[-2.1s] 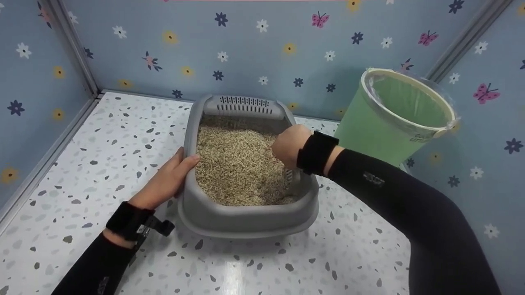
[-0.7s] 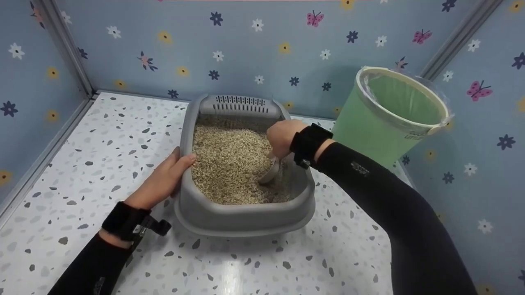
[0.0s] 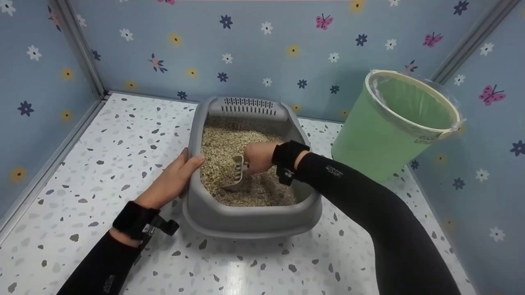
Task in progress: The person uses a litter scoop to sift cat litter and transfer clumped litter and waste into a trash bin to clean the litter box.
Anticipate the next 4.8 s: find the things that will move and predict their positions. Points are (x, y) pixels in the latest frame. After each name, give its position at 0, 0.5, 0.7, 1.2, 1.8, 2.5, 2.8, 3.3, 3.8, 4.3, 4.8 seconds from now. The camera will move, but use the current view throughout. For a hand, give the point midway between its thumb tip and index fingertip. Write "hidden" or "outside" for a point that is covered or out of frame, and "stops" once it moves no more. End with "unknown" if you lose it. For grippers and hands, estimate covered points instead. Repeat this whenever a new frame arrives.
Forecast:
beige slotted litter scoop: (236, 173) (230, 170) (227, 166) (227, 158) (243, 136) (244, 117) (249, 108) (254, 100) (257, 90) (260, 85) (259, 90)
right hand: (246, 166) (240, 165) (237, 164) (243, 159) (258, 146) (260, 134) (262, 127) (265, 121) (267, 113) stops

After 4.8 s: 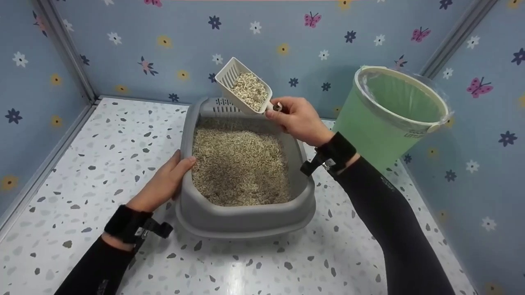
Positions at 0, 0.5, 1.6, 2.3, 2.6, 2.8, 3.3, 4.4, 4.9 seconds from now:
beige slotted litter scoop: (249, 89) (250, 125) (260, 142) (248, 119) (256, 104) (257, 102) (255, 130) (252, 142) (254, 123)
right hand: (260, 112) (269, 132) (279, 140) (264, 131) (267, 121) (269, 119) (273, 134) (271, 143) (265, 133)

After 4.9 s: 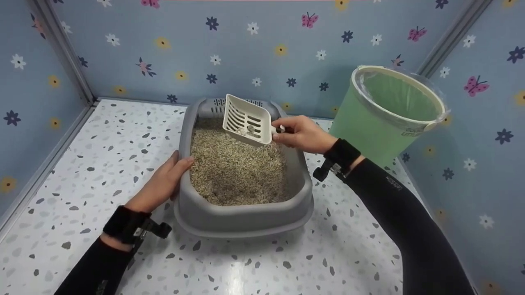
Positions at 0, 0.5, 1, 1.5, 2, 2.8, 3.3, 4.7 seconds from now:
beige slotted litter scoop: (252, 123) (251, 127) (251, 131) (258, 120) (322, 76) (397, 81) (399, 88) (335, 71)
right hand: (263, 133) (264, 134) (266, 137) (272, 129) (331, 96) (401, 101) (420, 103) (349, 89)

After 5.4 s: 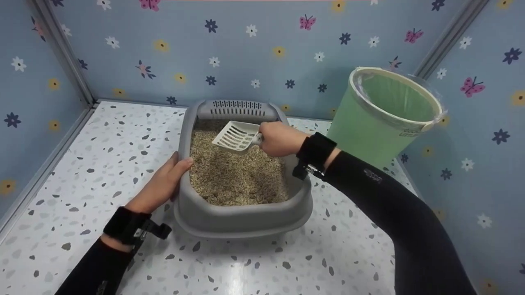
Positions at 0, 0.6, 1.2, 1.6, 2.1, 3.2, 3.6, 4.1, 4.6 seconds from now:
beige slotted litter scoop: (241, 137) (231, 148) (233, 156) (241, 152) stops
gray plastic litter box: (241, 169) (241, 169) (241, 169) (241, 169) (241, 168) (234, 167) (235, 168) (224, 164) (224, 160)
left hand: (187, 152) (188, 152) (187, 150) (186, 148) (184, 153) (174, 156) (173, 176) (148, 146) (145, 146)
right hand: (256, 139) (249, 154) (245, 154) (270, 118) (291, 141) (293, 155) (293, 146) (297, 158) (306, 154)

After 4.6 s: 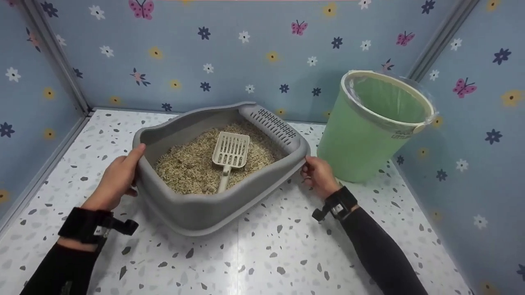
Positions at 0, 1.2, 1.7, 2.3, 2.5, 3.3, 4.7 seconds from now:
gray plastic litter box: (217, 166) (223, 159) (224, 157) stops
left hand: (138, 153) (147, 157) (144, 159) (141, 164) (139, 156) (147, 151) (178, 159)
right hand: (300, 158) (308, 166) (305, 168) (298, 158) (298, 165) (293, 170) (298, 157)

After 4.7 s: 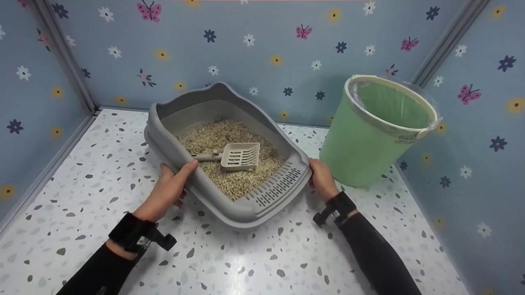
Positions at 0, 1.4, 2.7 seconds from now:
left hand: (181, 159) (179, 147) unknown
right hand: (301, 160) (293, 172) unknown

